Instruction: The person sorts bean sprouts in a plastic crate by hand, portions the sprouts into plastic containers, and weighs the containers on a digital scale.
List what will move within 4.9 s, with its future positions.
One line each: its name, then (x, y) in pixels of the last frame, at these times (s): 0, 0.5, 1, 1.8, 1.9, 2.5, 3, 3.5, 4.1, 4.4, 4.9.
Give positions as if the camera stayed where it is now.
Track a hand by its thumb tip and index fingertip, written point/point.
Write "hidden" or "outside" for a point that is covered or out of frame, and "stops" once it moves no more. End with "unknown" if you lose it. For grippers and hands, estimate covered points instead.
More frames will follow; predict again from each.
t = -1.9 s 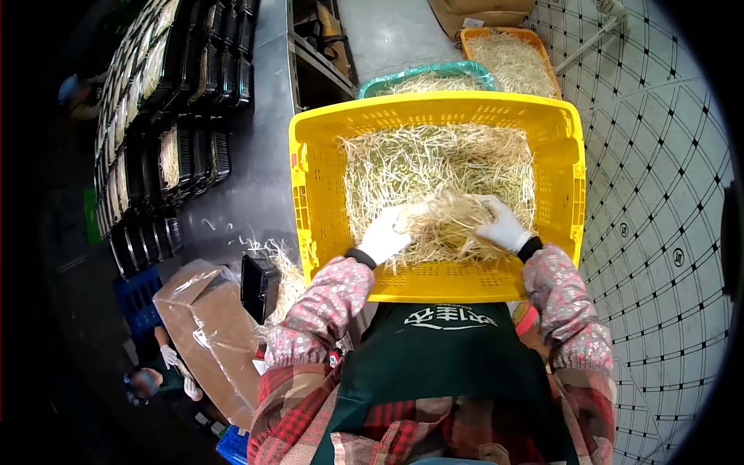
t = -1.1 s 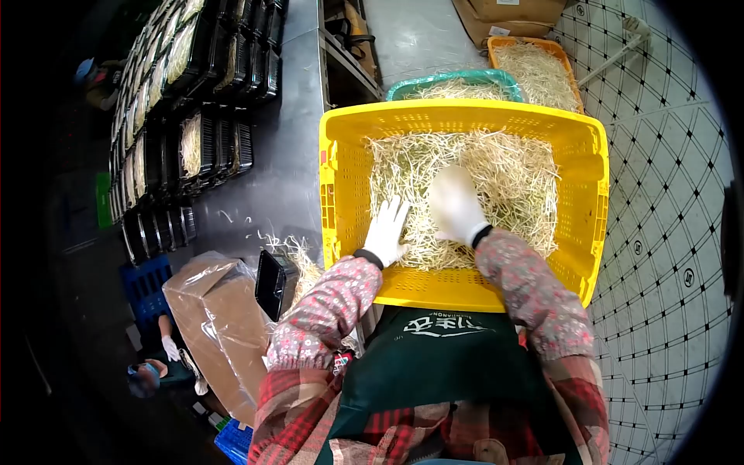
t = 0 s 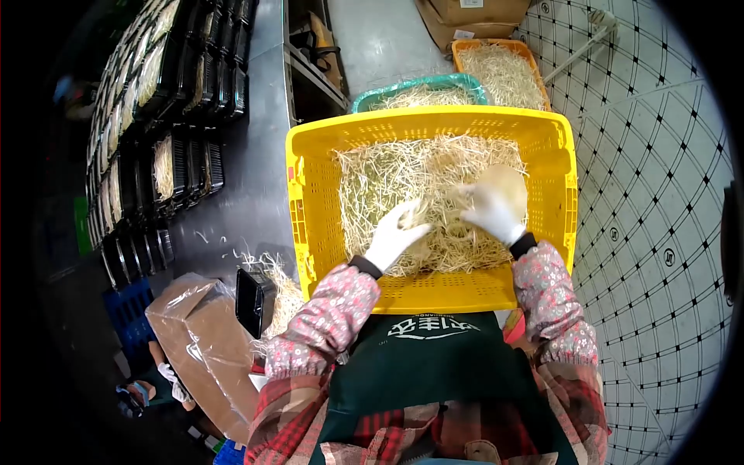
left hand: (427, 229)/(419, 204) (381, 265)/(347, 224) (364, 246)/(359, 225) (372, 271)/(381, 254) (375, 267)/(375, 241) (398, 267)/(412, 246) (397, 246)/(398, 221) (396, 228)/(392, 210) (363, 208)/(346, 190) (368, 196)/(340, 178) (378, 249)/(377, 222)
right hand: (460, 217)/(457, 190) (424, 263)/(391, 228) (447, 253)/(440, 234) (489, 260)/(479, 234) (475, 261)/(466, 236) (443, 262)/(432, 240) (468, 254)/(464, 223) (445, 223)/(448, 208) (403, 242)/(389, 211) (473, 207)/(461, 190) (360, 187)/(356, 160)

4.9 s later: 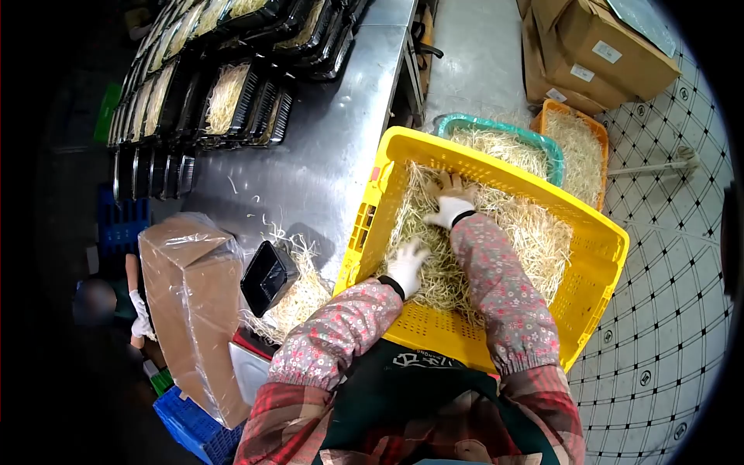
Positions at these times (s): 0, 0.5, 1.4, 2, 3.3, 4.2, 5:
bunch of bean sprouts: hidden hidden hidden hidden (518, 258) (527, 286) (508, 283)
left hand: (417, 277)/(427, 251) (424, 223)/(427, 207) (423, 255)/(419, 219) (428, 288)/(452, 256) (478, 244)/(471, 226) (502, 260)/(506, 243) (481, 260)/(472, 239)
right hand: (430, 214)/(435, 184) (458, 227)/(461, 210) (452, 257)/(450, 233) (470, 282)/(466, 256) (533, 262)/(550, 240) (564, 290)/(563, 274) (535, 293)/(543, 280)

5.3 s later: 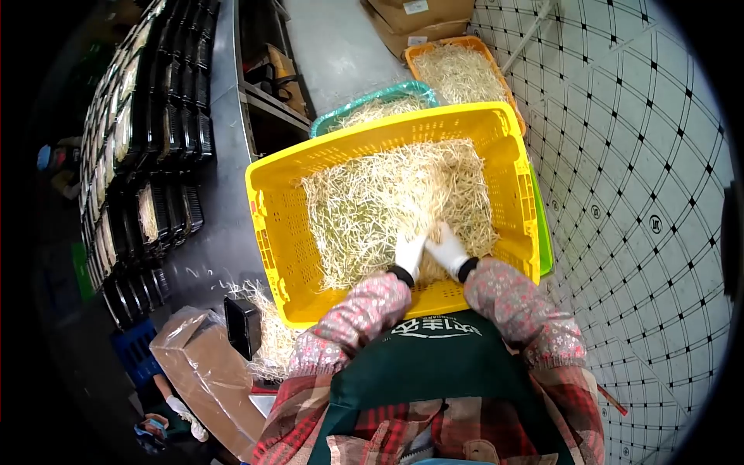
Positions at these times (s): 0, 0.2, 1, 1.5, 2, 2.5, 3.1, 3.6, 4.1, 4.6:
black plastic container: (243, 327) (243, 327) (243, 327) (243, 327) (243, 327) (243, 327) (243, 327) (238, 328) (248, 314) (225, 377)
bunch of bean sprouts: (423, 209) (420, 226) (429, 217) (422, 230) (428, 227) (422, 181) (421, 215) (433, 185) (414, 199) (256, 349)
left hand: (426, 232)/(413, 219) (411, 232)/(398, 214) (388, 235)/(371, 230) (419, 253)/(408, 222) (413, 247)/(407, 216) (417, 235)/(439, 213) (402, 226)/(408, 226) (233, 317)/(220, 317) (249, 338)/(257, 344) (226, 399)/(207, 409)
right hand: (423, 240)/(434, 222) (418, 240)/(424, 212) (428, 165)/(433, 146) (427, 251)/(428, 210) (453, 229)/(435, 201) (443, 202)/(443, 167) (419, 259)/(418, 199) (436, 209)/(436, 158) (430, 220)/(422, 178) (274, 354)/(234, 340)

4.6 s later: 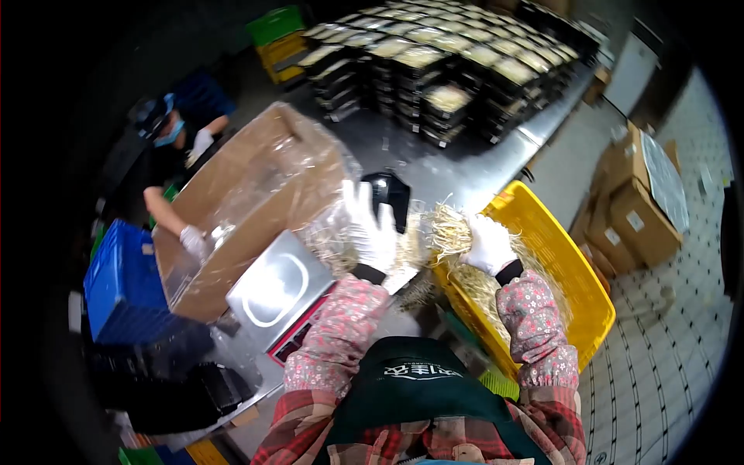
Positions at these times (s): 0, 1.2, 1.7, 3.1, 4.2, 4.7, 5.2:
black plastic container: (384, 202) (288, 270) stops
bunch of bean sprouts: (453, 231) (270, 267) (284, 266) (283, 265) (277, 265) stops
left hand: (384, 207)/(362, 183) (223, 279)/(209, 267) (290, 271)/(268, 253) (290, 277)/(268, 257) (285, 277)/(261, 255) (287, 275)/(266, 256) (271, 268)/(263, 256)
right hand: (462, 250)/(465, 210) (303, 218)/(282, 192) (310, 252)/(303, 241) (313, 261)/(299, 245) (292, 280)/(271, 248) (302, 240)/(305, 236) (282, 245)/(278, 225)

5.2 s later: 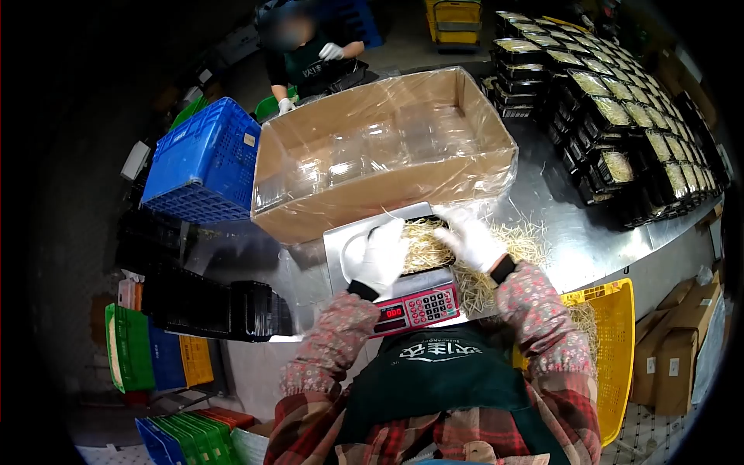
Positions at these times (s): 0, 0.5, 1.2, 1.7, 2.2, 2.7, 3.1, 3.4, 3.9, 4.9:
black plastic container: (412, 245) (394, 258) (360, 248) (401, 242) stops
bunch of bean sprouts: (416, 246) (399, 258) (366, 247) (407, 240) (401, 246) stops
clear plastic lid: hidden hidden hidden hidden hidden (419, 123) (427, 130) (400, 185) (403, 238) (398, 247)
left hand: (406, 245)/(402, 228) (397, 256)/(395, 241) (362, 245)/(357, 230) (409, 251)/(399, 224) (413, 254)/(403, 229) (353, 274)/(340, 259) (326, 290)/(319, 278) (284, 248)/(325, 227) (387, 252)/(377, 235) (372, 278)/(372, 277)
right hand: (438, 235)/(440, 209) (409, 222)/(408, 212) (389, 297)/(395, 264) (444, 238)/(443, 211) (397, 233)/(407, 228) (423, 130)/(427, 95) (428, 122)/(429, 120) (426, 168)/(419, 158) (444, 221)/(439, 216) (438, 251)/(445, 251)

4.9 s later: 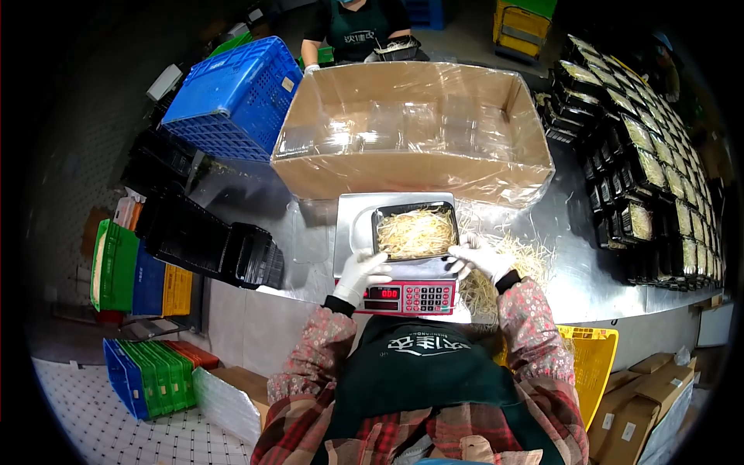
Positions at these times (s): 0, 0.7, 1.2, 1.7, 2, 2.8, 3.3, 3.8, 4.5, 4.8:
black plastic container: (415, 231) (415, 231) (487, 242) (651, 213) stops
bunch of bean sprouts: (415, 234) (415, 234) (486, 243) (651, 213) stops
clear plastic lid: (415, 230) (414, 222) (488, 241) (652, 212) stops
black plastic container: (252, 256) (252, 256) (252, 256) (252, 256) (252, 256) (259, 258) (524, 240) (525, 249) stops
left hand: (380, 254)/(379, 252) (408, 245)/(426, 251) (397, 239)/(399, 242) (443, 231)/(433, 210) (508, 293)/(521, 273) (240, 255)/(232, 260) (500, 255)/(509, 250) (547, 368)/(571, 362) (506, 426)/(506, 432) (537, 406)/(560, 398)
right hand: (453, 246)/(459, 248) (384, 218)/(390, 187) (505, 238)/(503, 232) (653, 222)/(655, 229) (641, 259)/(635, 252) (431, 252)/(434, 238) (485, 332)/(506, 317) (519, 462)/outside (506, 434)/(505, 433) (543, 416)/(555, 419)

